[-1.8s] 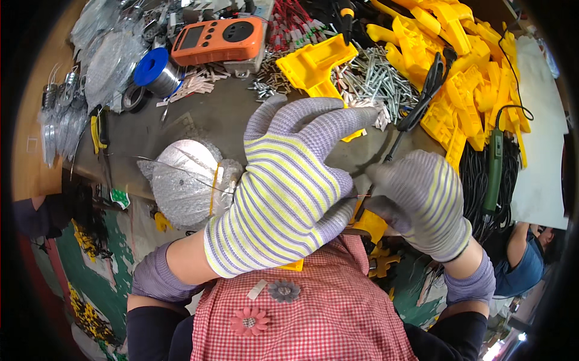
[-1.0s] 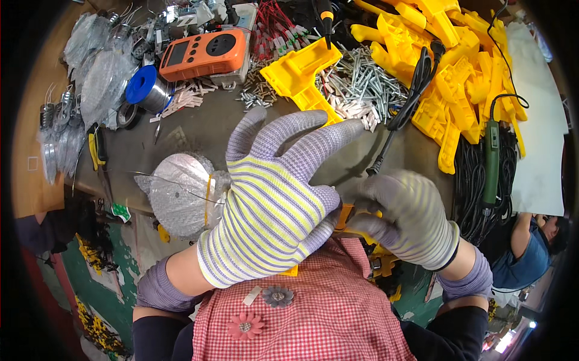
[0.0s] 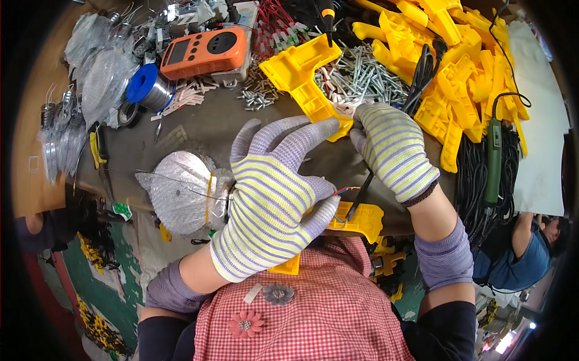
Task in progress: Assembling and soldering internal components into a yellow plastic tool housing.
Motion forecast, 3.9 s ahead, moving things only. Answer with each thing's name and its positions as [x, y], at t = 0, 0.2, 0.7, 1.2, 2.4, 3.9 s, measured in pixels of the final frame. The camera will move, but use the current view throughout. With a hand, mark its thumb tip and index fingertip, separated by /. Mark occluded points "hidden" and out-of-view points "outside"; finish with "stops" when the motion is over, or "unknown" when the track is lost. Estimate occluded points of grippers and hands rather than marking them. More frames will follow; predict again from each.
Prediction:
left hand: [324, 203]/[324, 194] [325, 201]/[324, 193] [325, 199]/[323, 191] [325, 200]/[323, 191] [326, 222]/[315, 205] [171, 25]/[162, 23]
right hand: [356, 130]/[362, 123] [358, 135]/[361, 125] [369, 128]/[373, 120] [373, 147]/[375, 137] [347, 201]/[358, 192] [396, 186]/[406, 167]

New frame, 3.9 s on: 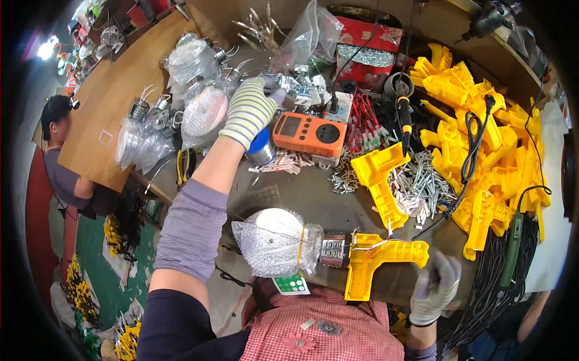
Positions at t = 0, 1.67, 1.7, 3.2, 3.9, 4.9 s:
square metal thermostat switch: hidden [333, 197] [349, 199] hidden hidden hidden
thin piece of solder wire: hidden hidden hidden [379, 290] [419, 286] [375, 276]
left hand: [280, 93]/[270, 86] [307, 163]/[323, 151] [316, 171]/[333, 160] [349, 316]/[346, 281] [340, 303]/[355, 276] [332, 305]/[342, 286]
right hand: [427, 268]/[437, 254] [542, 193]/[548, 178] [546, 182]/[552, 167] [393, 298]/[386, 289] [429, 302]/[429, 291] [391, 297]/[387, 279]

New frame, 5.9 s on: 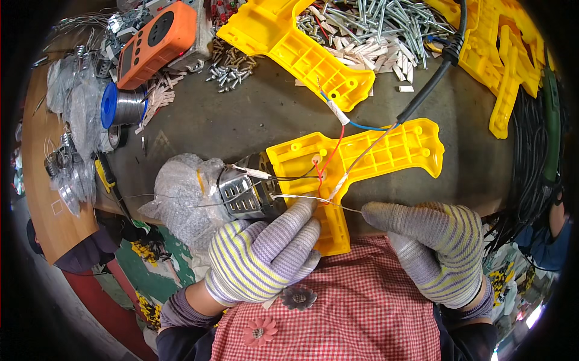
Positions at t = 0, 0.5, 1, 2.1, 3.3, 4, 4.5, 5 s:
bubble-wrapped metal heating head: [197, 197] [197, 197] [165, 200] [188, 206] stops
square metal thermostat switch: hidden hidden hidden [329, 273] [312, 227] [331, 215] [324, 222] [335, 222]
left hand: [309, 253]/[307, 228] [311, 256]/[313, 230] [271, 214]/[243, 151] [307, 245]/[328, 232] [320, 244]/[332, 229] [328, 250]/[317, 227] [326, 243]/[315, 202] [339, 243]/[329, 201]
right hand: [392, 232]/[381, 216] [341, 224]/[316, 190] [328, 209]/[311, 174] [352, 265]/[336, 266] [334, 253]/[340, 221] [337, 239]/[344, 233] [337, 245]/[344, 228] outside

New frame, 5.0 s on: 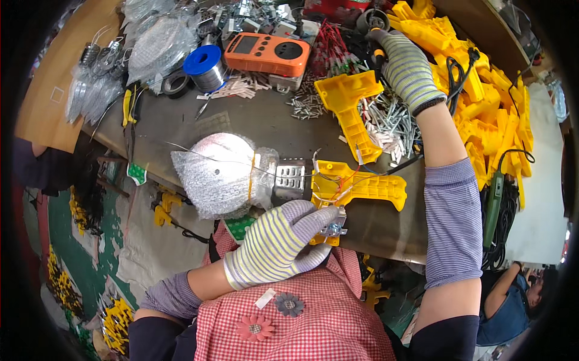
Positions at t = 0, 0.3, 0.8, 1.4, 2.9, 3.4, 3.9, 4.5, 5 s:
black and orange soldering iron: [378, 50] [439, 73] [409, 154] [396, 157] [396, 156] [397, 159] [401, 164] [411, 180] [419, 184]
left hand: [323, 249]/[333, 211] [276, 238]/[284, 219] [290, 202]/[304, 194] [292, 207]/[303, 198] [282, 184]/[266, 153] [296, 174]/[303, 167] [305, 176]/[317, 171] [307, 196]/[317, 194] [308, 197]/[317, 195]
right hand: [386, 52]/[368, 33] [443, 76]/[446, 64] [448, 121]/[429, 119] [433, 121]/[416, 121] [434, 125]/[414, 122] [437, 129]/[418, 127] [442, 134]/[423, 130] [454, 162]/[437, 152] [460, 167]/[444, 160]

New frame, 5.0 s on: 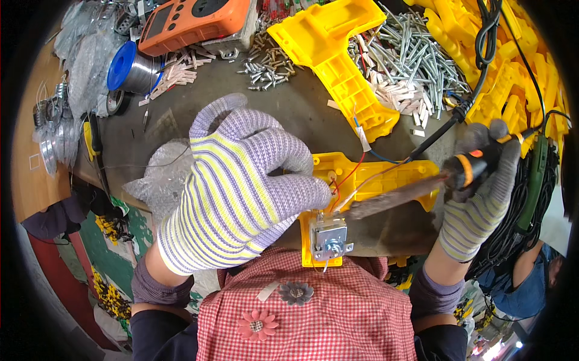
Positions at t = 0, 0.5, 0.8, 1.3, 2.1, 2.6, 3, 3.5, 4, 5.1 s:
black and orange soldering iron: [461, 171] [446, 197] [447, 201] [450, 202] [448, 198] [443, 187] [444, 185] [439, 184] [438, 183] [450, 188]
thin piece of solder wire: hidden hidden hidden hidden hidden hidden [297, 230] [307, 213] [248, 151] [248, 151]
left hand: [299, 204]/[310, 203] [294, 217]/[305, 215] [295, 226]/[308, 222] [297, 227]/[312, 219] [293, 224]/[307, 219] [225, 191]/[212, 135] [249, 217]/[253, 200] [273, 214]/[279, 200] [224, 169]/[227, 141] [294, 212]/[309, 206]
right hand: [516, 146]/[493, 129] [491, 189]/[484, 161] [496, 184]/[482, 163] [501, 181]/[481, 163] [498, 179]/[484, 164] [497, 174]/[479, 154] [496, 167]/[476, 148] [499, 162]/[475, 146] [497, 158]/[475, 145] [506, 170]/[486, 148]

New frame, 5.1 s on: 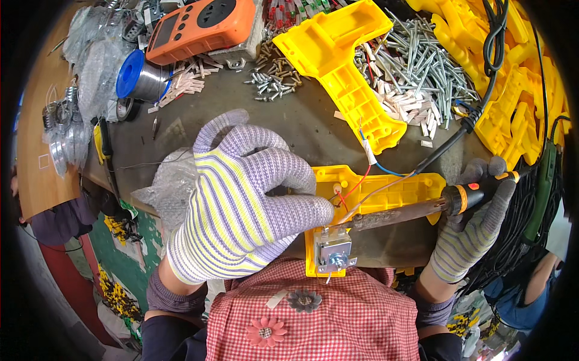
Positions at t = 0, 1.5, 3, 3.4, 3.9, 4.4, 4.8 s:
black and orange soldering iron: [457, 199] [457, 202] [456, 201] [455, 199] [454, 195] [446, 191] [444, 192]
left hand: [297, 223]/[312, 218] [297, 233]/[311, 226] [299, 240]/[321, 232] [299, 232]/[319, 224] [218, 194]/[201, 149] [279, 219]/[287, 209] [308, 221]/[316, 205]
right hand: [513, 181]/[495, 158] [509, 187]/[490, 164] [512, 200]/[494, 163] [506, 201]/[494, 160] [506, 178]/[489, 162] [504, 169]/[480, 155] [499, 168]/[476, 153]

